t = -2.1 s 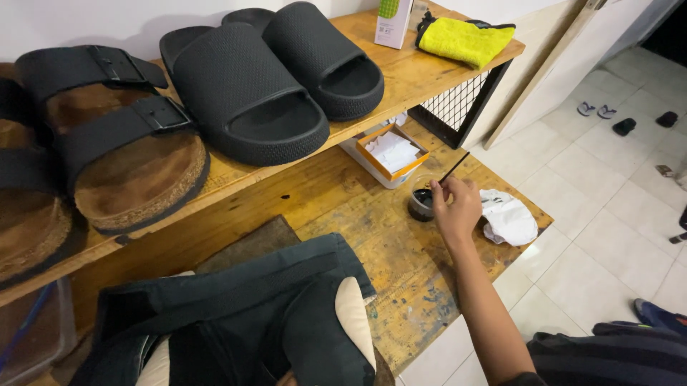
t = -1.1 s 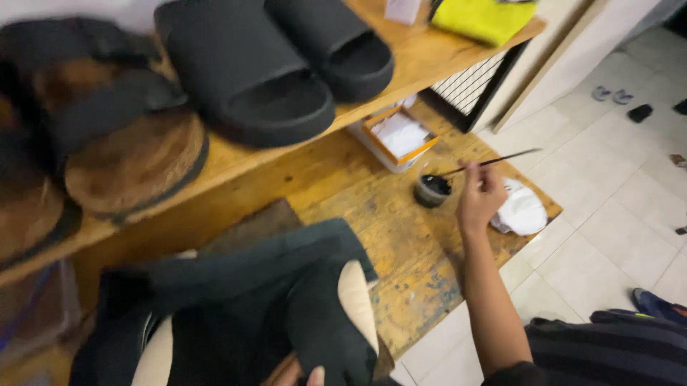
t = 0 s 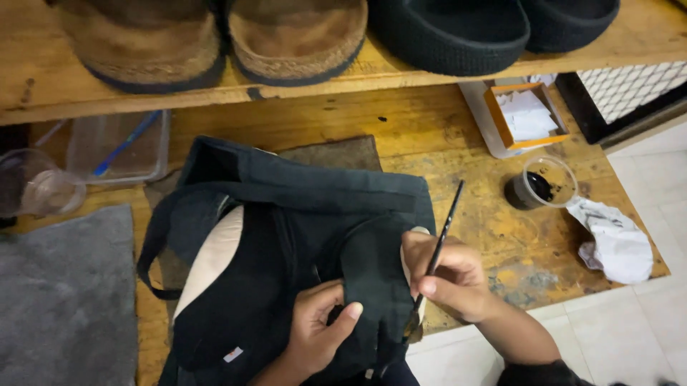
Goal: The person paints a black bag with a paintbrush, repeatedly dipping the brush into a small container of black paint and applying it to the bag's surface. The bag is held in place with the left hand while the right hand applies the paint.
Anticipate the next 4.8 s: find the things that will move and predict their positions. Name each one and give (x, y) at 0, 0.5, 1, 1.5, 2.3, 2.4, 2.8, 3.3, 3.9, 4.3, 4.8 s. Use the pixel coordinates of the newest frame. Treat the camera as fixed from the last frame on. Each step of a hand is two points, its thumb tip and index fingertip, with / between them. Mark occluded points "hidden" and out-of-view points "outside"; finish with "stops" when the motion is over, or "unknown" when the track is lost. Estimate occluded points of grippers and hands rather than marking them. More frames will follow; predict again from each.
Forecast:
thin black paintbrush: (435, 261) (430, 276) (428, 280) (437, 278) (436, 284) (437, 286) (435, 287) (431, 283) (430, 288) (439, 286) (446, 282)
left hand: (359, 300)/(353, 318) (361, 303)/(341, 324) (360, 306)/(336, 326) stops
right hand: (423, 283)/(418, 292) (406, 305)/(406, 311) (403, 306)/(406, 312) (413, 301)/(415, 308) (408, 306)/(408, 312) (407, 312)/(409, 316) (406, 309)/(408, 315) (401, 304)/(404, 311) (401, 308)/(402, 313) (408, 309)/(410, 314) (416, 303)/(415, 311)

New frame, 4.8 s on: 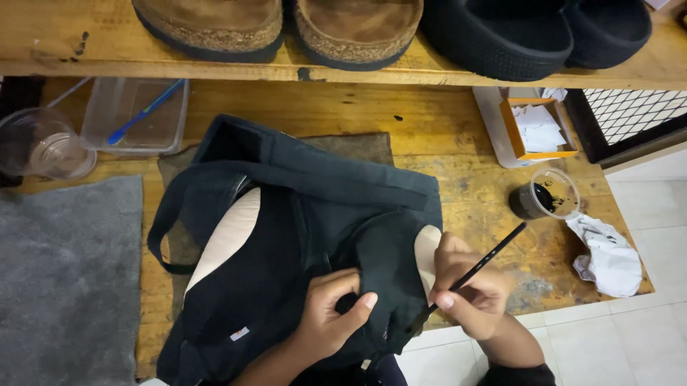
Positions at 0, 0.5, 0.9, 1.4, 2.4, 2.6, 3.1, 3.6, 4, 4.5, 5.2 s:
thin black paintbrush: (468, 276) outside (619, 190) (594, 186) (656, 212) (626, 222) (466, 270) (454, 275) (464, 269) (463, 281) (465, 284)
left hand: (374, 291)/(349, 312) (369, 292)/(363, 308) (371, 291)/(349, 309) (373, 292)/(361, 308) (373, 290)/(362, 308) (372, 290)/(353, 311) stops
right hand: (439, 293)/(433, 302) (662, 229)/(636, 241) (601, 181)/(587, 195) (571, 179)/(566, 200) (647, 202)/(627, 214) (614, 221)/(587, 248) (449, 290)/(442, 298) (432, 293)/(430, 301) (440, 285)/(437, 292) (437, 297)/(435, 306) (436, 300)/(434, 304)

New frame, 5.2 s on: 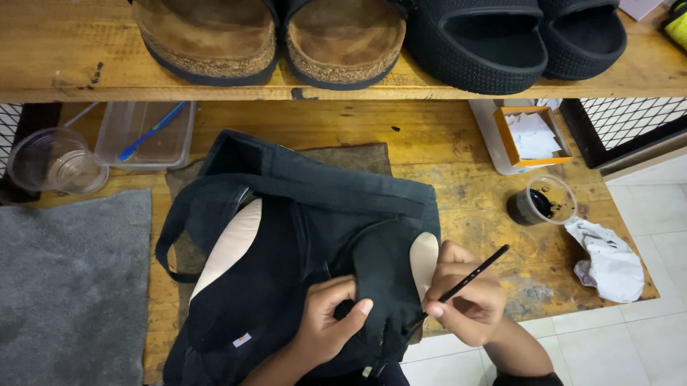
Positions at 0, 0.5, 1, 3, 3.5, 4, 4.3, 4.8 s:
thin black paintbrush: (456, 288) (457, 300) (457, 303) (425, 368) (423, 371) (569, 284) (667, 225) (601, 194)
right hand: (428, 304)/(428, 309) (425, 312)/(427, 317) (424, 316)/(424, 320) (445, 371)/(455, 382) (442, 370)/(436, 367) (546, 348)/(545, 357) (648, 220)/(621, 231) (579, 184)/(575, 208)

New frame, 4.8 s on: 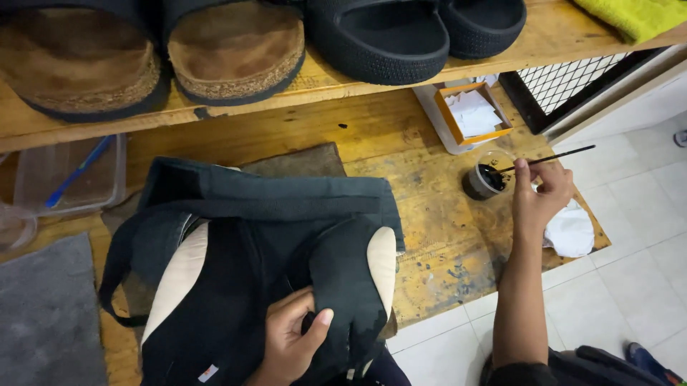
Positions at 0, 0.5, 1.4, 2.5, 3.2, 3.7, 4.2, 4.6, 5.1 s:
thin black paintbrush: (540, 161) (531, 158) (522, 217) (412, 279) (426, 293) (429, 294) (433, 303) (434, 306) (581, 177)
right hand: (519, 155)/(521, 178) (509, 156)/(510, 173) (506, 224)/(496, 235) (385, 297)/(384, 298) (391, 309)/(393, 309) (391, 306)/(393, 306) (396, 312)/(395, 312) (397, 316)/(398, 314) (581, 170)/(564, 180)

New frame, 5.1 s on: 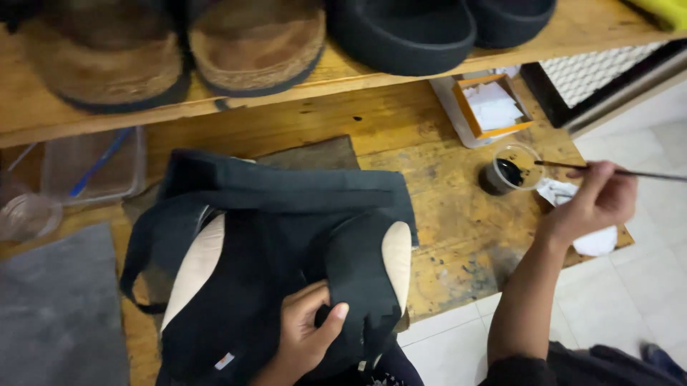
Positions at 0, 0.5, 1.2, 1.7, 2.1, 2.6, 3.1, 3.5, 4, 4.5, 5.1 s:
thin black paintbrush: (610, 172) (555, 156) (548, 154) (553, 154) (614, 187) (424, 265) (408, 273) (419, 285) (428, 287) (431, 293) (432, 303)
right hand: (610, 163)/(590, 174) (538, 153)/(526, 172) (528, 156)/(523, 170) (531, 155)/(525, 171) (585, 181)/(568, 197) (400, 287)/(400, 296) (382, 294)/(387, 300) (389, 301)/(390, 307) (393, 301)/(397, 308) (393, 304)/(397, 310) (394, 312)/(398, 318)

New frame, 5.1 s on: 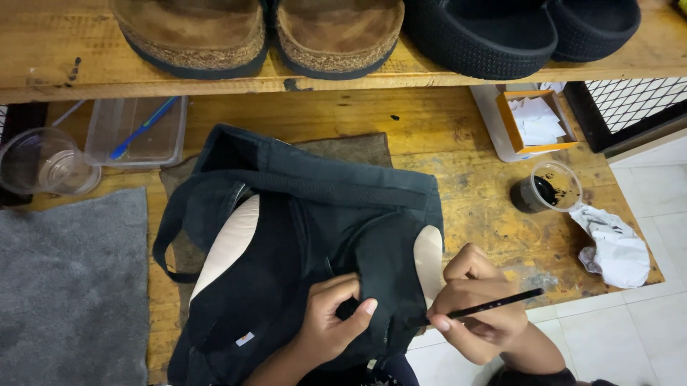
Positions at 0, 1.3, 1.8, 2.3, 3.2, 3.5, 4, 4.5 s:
thin black paintbrush: (474, 309) (652, 246) (620, 192) (595, 183) (489, 256) (465, 265) (464, 267) (468, 280)
right hand: (435, 312)/(434, 319) (624, 223)/(598, 226) (596, 181)/(589, 202) (570, 179)/(570, 196) (475, 267)/(462, 276) (442, 282)/(432, 290) (440, 277)/(432, 286) (439, 291)/(434, 297)

